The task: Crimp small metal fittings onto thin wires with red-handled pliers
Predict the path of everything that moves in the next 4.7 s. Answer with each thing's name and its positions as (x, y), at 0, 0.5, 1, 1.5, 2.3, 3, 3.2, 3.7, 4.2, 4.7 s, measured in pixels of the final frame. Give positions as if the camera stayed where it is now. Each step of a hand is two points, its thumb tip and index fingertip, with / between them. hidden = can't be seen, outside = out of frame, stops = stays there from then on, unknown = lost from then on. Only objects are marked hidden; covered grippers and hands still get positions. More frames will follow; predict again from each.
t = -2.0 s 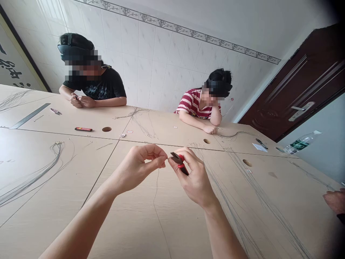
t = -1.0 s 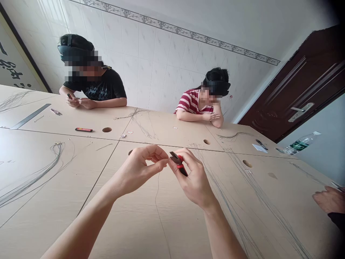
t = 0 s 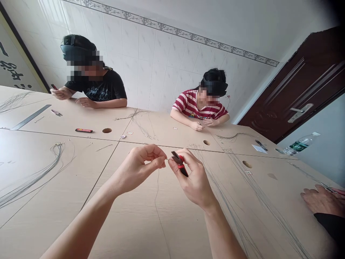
red-handled pliers: (180, 163) (179, 162) (182, 159) (200, 151) (200, 159) (200, 160) (188, 166) (196, 174) (216, 166) (201, 158)
thin wire: (156, 196) (155, 196) (159, 195) (157, 203) (178, 193) (112, 223) (127, 218) (126, 177) (174, 173) (183, 191)
left hand: (164, 159)/(165, 163) (165, 158)/(165, 164) (168, 154)/(170, 162) (182, 166)/(182, 187) outside (115, 152)/(96, 181) unknown
right hand: (172, 161)/(172, 166) (172, 162)/(172, 167) (173, 159)/(175, 165) (192, 145)/(190, 153) (198, 150)/(200, 149) (198, 152)/(202, 155) (186, 155)/(189, 159) (189, 164)/(195, 174) (212, 153)/(214, 161) (198, 146)/(200, 152)

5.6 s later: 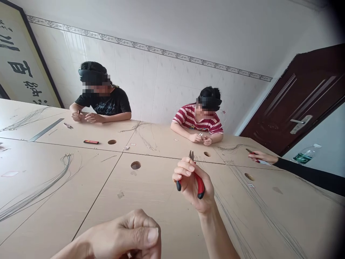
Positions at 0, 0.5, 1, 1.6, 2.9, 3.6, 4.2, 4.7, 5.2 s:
red-handled pliers: (192, 171) (174, 180) (175, 181) (168, 165) (161, 154) (161, 154) (162, 154) (170, 153) (176, 156)
thin wire: (166, 198) (143, 169) (145, 169) (151, 159) (148, 152) (147, 158) (151, 168) (160, 164) (159, 159)
left hand: (161, 230)/outside (120, 138)/(132, 143) (131, 140)/(142, 143) (151, 150)/(158, 162) (141, 145)/(149, 156) (145, 156)/(146, 171) (158, 168)/(154, 193) (169, 160)/(178, 171) (137, 139)/(156, 134)
right hand: (189, 164)/(192, 163) (167, 171)/(167, 180) (167, 174)/(164, 185) (158, 159)/(156, 165) (153, 151)/(153, 159) (153, 150)/(153, 157) (154, 150)/(156, 158) (164, 148)/(163, 155) (167, 153)/(163, 159)

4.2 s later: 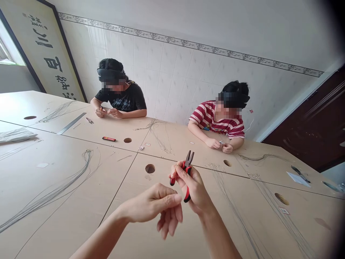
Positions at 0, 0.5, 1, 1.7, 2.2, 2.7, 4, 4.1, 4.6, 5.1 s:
red-handled pliers: (187, 171) (193, 167) (202, 174) (191, 179) (190, 180) (190, 181) (175, 175) (174, 175) (173, 171) (175, 171)
thin wire: (174, 189) (183, 184) (182, 176) (180, 168) (180, 169) (180, 169) (168, 162) (169, 162) (171, 160) (172, 160)
left hand: (184, 193)/(178, 222) (198, 186)/(213, 208) (166, 164)/(195, 165) (174, 162)/(178, 171) (174, 167)/(176, 176) (177, 166)/(177, 174) (166, 157)/(165, 163) (166, 157)/(165, 163) (169, 161)/(167, 166) (170, 162)/(168, 168)
right hand: (177, 165)/(178, 173) (186, 161)/(184, 168) (190, 168)/(185, 174) (184, 171)/(183, 175) (182, 172)/(182, 175) (183, 173)/(183, 176) (171, 187)/(171, 178) (172, 187)/(171, 179) (171, 184)/(170, 179) (173, 182)/(173, 178)

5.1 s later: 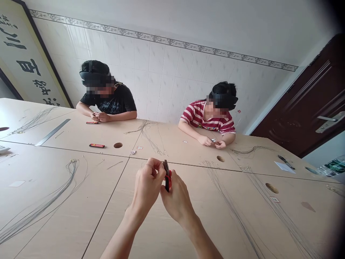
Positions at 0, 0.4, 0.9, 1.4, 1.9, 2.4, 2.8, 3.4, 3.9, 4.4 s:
red-handled pliers: (168, 176) (168, 175) (173, 174) (173, 178) (172, 177) (175, 176) (176, 177) (174, 179) (171, 179) (177, 176)
thin wire: (163, 165) (163, 164) (167, 164) (168, 170) (166, 171) (170, 170) (166, 166) (168, 166) (165, 171) (171, 167)
left hand: (162, 168)/(160, 174) (162, 167)/(161, 175) (164, 170)/(166, 176) (167, 174)/(152, 187) (165, 174)/(154, 187) (172, 174)/(160, 185) (160, 161)/(163, 172) (144, 156)/(144, 177) (144, 156)/(141, 180) (171, 166)/(173, 182)
right hand: (166, 188)/(166, 184) (168, 187)/(165, 184) (171, 185)/(169, 183) (171, 188)/(171, 187) (170, 187)/(171, 188) (173, 184)/(174, 185) (172, 185)/(174, 187) (170, 187)/(172, 188) (168, 187)/(171, 189) (175, 185)/(175, 185)

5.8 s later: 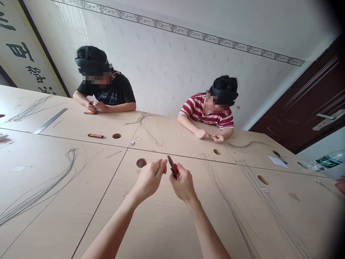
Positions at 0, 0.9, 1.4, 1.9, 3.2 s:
red-handled pliers: (173, 168) (183, 172) (182, 174) (181, 176) (181, 177)
thin wire: (167, 159) (169, 169) (169, 172) stops
left hand: (166, 160)/(162, 176) (167, 169)/(164, 175) (169, 173)/(167, 173) (166, 175)/(166, 179) (164, 175)/(166, 179)

